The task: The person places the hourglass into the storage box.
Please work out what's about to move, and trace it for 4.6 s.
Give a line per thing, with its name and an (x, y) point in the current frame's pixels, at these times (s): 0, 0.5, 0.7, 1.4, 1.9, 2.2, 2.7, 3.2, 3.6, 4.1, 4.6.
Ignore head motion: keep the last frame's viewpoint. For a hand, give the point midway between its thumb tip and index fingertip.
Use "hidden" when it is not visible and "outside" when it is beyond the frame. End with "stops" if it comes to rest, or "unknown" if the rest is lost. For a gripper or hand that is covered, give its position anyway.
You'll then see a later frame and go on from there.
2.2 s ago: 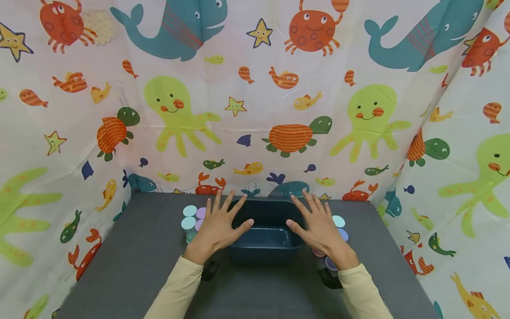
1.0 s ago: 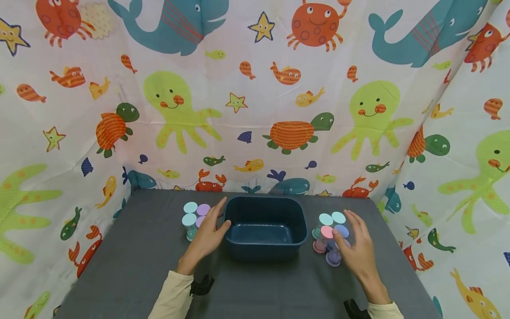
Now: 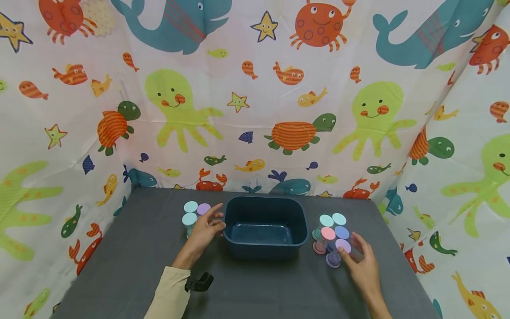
purple hourglass: (338, 253) (338, 253) (337, 253) (338, 259) (335, 255) (332, 248) (322, 232) (305, 219) (287, 209) (259, 208) (246, 212)
right hand: (347, 238) (343, 243) (342, 242) (340, 247) (336, 242) (334, 235) (325, 221) (308, 208) (289, 199) (262, 199) (247, 204)

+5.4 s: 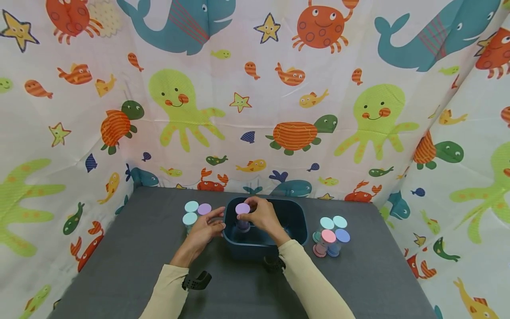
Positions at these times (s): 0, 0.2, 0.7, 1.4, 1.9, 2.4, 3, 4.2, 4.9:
right hand: (243, 210) (243, 211) (243, 213) (244, 214) (244, 213) (248, 206) (260, 201) (309, 203) (334, 213)

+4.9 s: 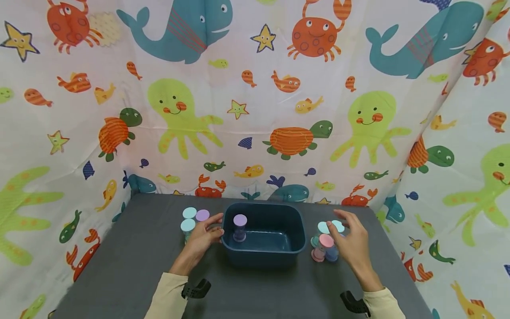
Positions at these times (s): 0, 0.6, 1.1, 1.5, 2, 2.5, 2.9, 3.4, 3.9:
blue hourglass: (335, 248) (335, 248) (335, 248) (335, 247) (335, 248) (335, 248) (336, 248) (341, 248) (349, 244)
right hand: (331, 216) (346, 229) (344, 234) (341, 237) (339, 238) (339, 238) (341, 237) (346, 236) (356, 231)

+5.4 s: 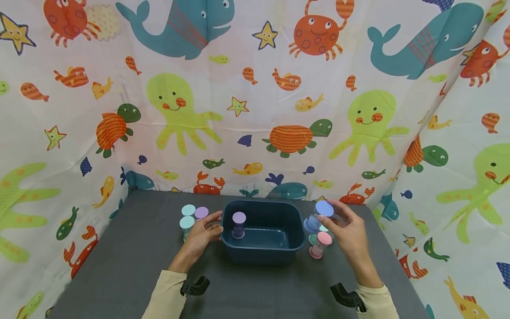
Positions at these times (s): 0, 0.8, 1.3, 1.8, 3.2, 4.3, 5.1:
blue hourglass: (318, 217) (288, 215) (270, 214) (261, 217) (255, 224) stops
right hand: (324, 207) (293, 205) (273, 204) (262, 208) (256, 216) (255, 219) (257, 212)

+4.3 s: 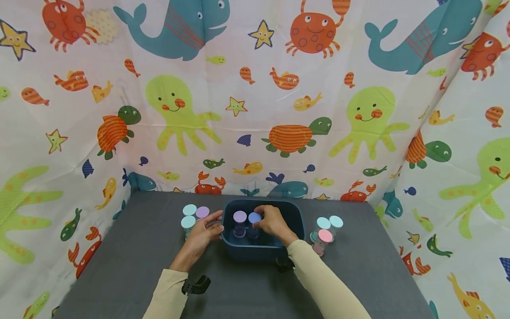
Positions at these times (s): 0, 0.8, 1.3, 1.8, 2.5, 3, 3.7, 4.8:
right hand: (255, 218) (257, 210) (262, 203) (274, 200) (300, 202) (317, 206) (335, 211) (337, 217)

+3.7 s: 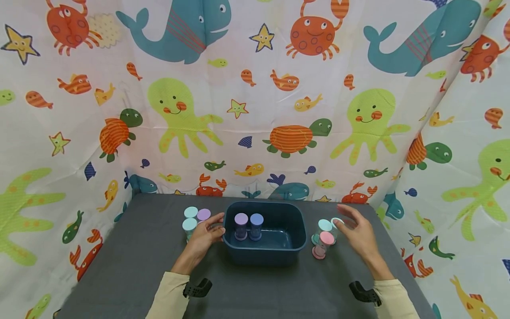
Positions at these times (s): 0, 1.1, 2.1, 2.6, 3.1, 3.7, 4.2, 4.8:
mint green hourglass: (334, 231) (334, 231) (333, 231) (334, 232) (342, 228) (350, 219) (344, 212) (333, 206)
right hand: (336, 212) (338, 219) (336, 222) (336, 222) (345, 218) (353, 208) (349, 202) (341, 197)

